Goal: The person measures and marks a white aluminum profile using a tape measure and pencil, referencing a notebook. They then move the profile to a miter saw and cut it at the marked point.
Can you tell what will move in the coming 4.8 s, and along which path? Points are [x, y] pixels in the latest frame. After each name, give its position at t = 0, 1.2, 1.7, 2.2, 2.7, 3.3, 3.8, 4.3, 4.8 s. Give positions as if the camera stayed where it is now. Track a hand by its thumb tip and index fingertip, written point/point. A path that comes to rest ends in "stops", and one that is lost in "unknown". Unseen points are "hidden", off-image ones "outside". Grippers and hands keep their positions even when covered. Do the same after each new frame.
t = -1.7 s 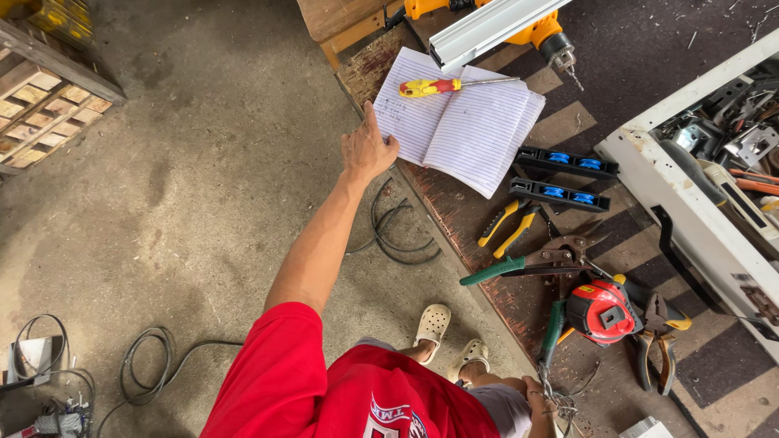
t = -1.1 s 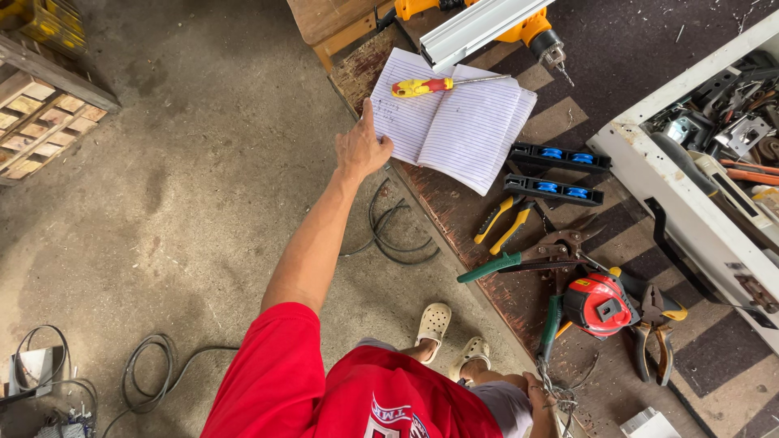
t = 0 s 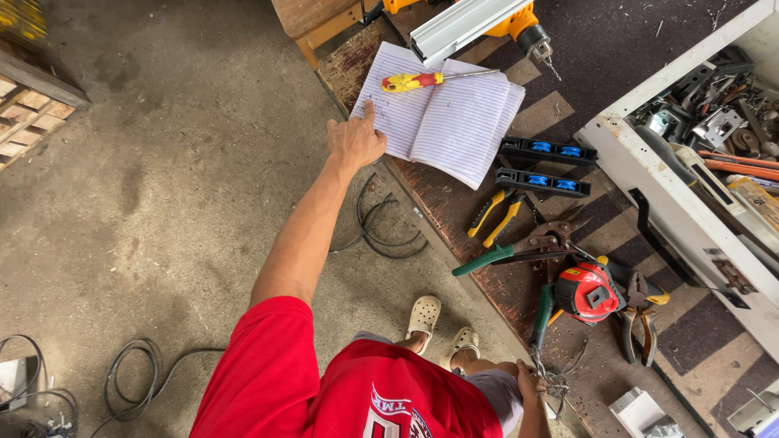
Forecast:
left hand: [377, 134]/[368, 103] [374, 137]/[366, 121] [374, 138]/[365, 122] [367, 131]/[359, 116] [361, 134]/[355, 118] [372, 136]/[355, 108] [378, 139]/[357, 108] [368, 144]/[356, 105] [364, 145]/[355, 103]
right hand: [510, 345]/[517, 357] [472, 363]/[480, 365] [445, 361]/[445, 353] unknown

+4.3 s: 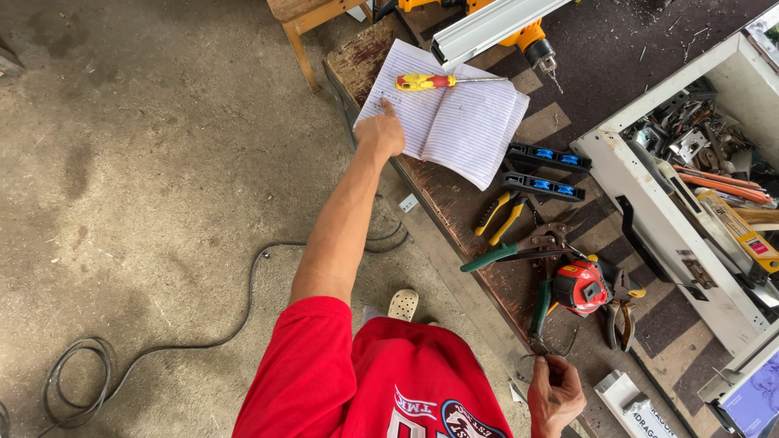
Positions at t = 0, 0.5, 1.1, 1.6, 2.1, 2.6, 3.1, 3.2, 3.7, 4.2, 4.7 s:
red and black tape measure: [581, 287] [581, 287] [581, 287] [581, 287] [581, 287] [559, 419] [543, 323] [550, 320] [551, 294] [542, 293] [542, 293]
left hand: [389, 139]/[378, 97] [385, 140]/[378, 95] [375, 116]/[373, 75] [364, 79]/[358, 39] [586, 307]/[645, 263] outside/[594, 411] [533, 346]/[561, 317] [551, 347]/[578, 319] [566, 334]/[598, 309] [560, 332]/[592, 307] [555, 332]/[589, 308]
right hand: [542, 358]/[548, 358] [546, 355]/[551, 355] [527, 351]/[534, 347] [591, 389]/[593, 386] [525, 376]/[530, 365] [550, 425]/[552, 409] outside outside outside outside outside

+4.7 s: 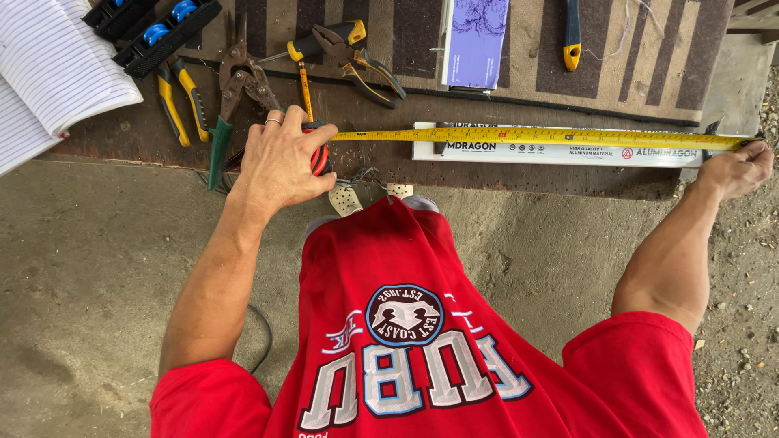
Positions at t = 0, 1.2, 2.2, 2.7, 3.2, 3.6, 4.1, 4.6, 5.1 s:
right hand: outside/[749, 142] outside/[756, 140] outside/[761, 141] outside/[763, 141] outside/[760, 144] outside/[759, 146] outside/[765, 147] stops

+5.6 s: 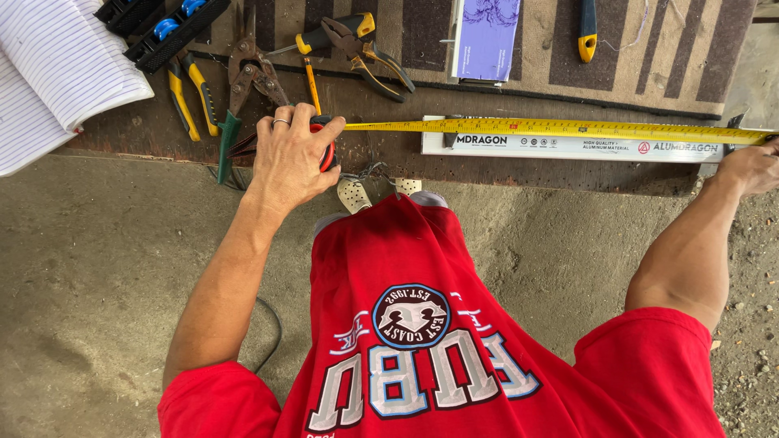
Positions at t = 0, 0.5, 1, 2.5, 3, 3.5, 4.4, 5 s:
red and black tape measure: [326, 152] [326, 151] [325, 152] [321, 142] [302, 146] [223, 192] [272, 228] [369, 200]
left hand: [338, 175]/[340, 125] [338, 174]/[339, 124] [337, 175]/[340, 124] [329, 172]/[333, 120] [307, 180]/[314, 121] [205, 229]/[222, 163] [267, 260]/[302, 203] [386, 227]/[399, 170]
right hand: outside/[775, 135] outside/[776, 137] outside/[774, 137] outside/[778, 132] outside [666, 155]/[660, 142] [613, 223]/[613, 211] [747, 176]/[744, 170]

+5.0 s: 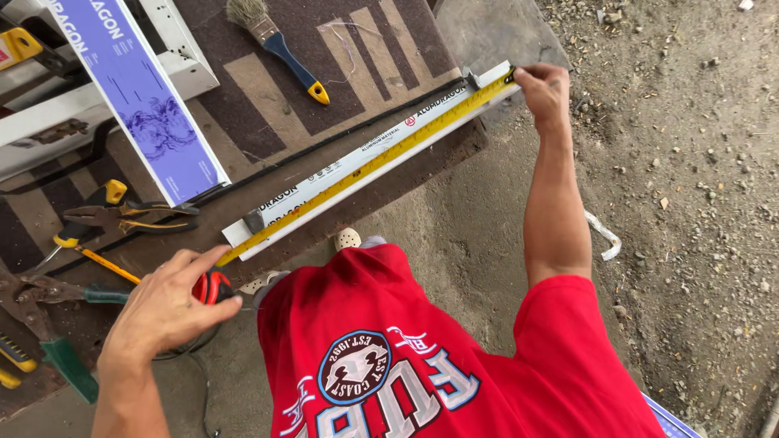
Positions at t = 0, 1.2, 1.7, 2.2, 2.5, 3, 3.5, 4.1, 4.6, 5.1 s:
red and black tape measure: [212, 290] [236, 271] [259, 264] [312, 323] [307, 356] [301, 348] [303, 341] [242, 305] [180, 296] hidden
short white aluminum profile: [369, 161] [369, 161] [369, 161] [369, 161] [369, 161] [386, 166] [391, 164] [391, 171] [369, 224] [197, 362]
left hand: [234, 305]/[221, 247] [263, 289]/[235, 238] [269, 307]/[249, 248] [324, 359]/[306, 297] [332, 369]/[309, 320] [326, 357]/[296, 318] [329, 352]/[300, 311] [276, 312]/[184, 274] [224, 304]/[159, 314] [218, 383]/[198, 360]
right hand: [519, 71]/[516, 68] [513, 60]/[519, 63] [536, 57]/[541, 65] [523, 80]/[549, 66] [417, 172]/[422, 135] [378, 201]/[373, 155] [378, 198]/[375, 155] [380, 202]/[371, 157] [381, 247]/[361, 202] [259, 345]/[221, 335]

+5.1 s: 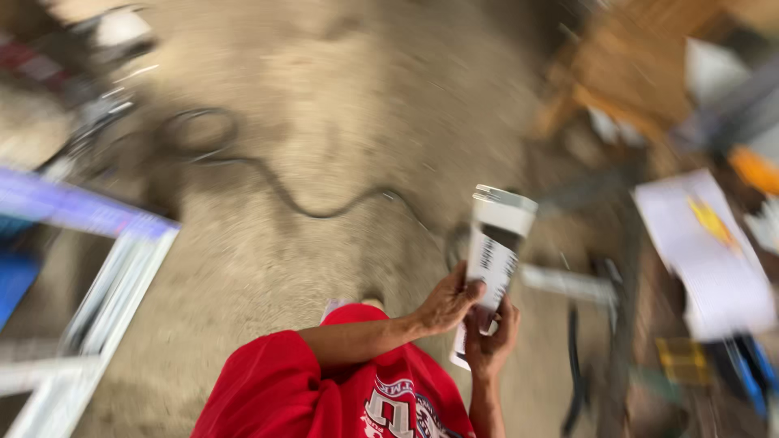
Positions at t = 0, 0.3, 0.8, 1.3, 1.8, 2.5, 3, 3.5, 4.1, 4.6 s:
short white aluminum profile: [489, 270] [441, 243] [356, 159] [209, 131] [163, 133] outside outside outside outside outside
left hand: [479, 288]/[487, 268] [448, 253]/[434, 203] [370, 179]/[319, 148] [238, 151]/[189, 111] outside outside outside outside outside outside
right hand: [469, 307]/[497, 292] [472, 244]/[481, 216] [399, 119]/[387, 114] [302, 103]/[282, 100] [261, 98]/[245, 100] outside [49, 181]/[28, 180] outside outside outside

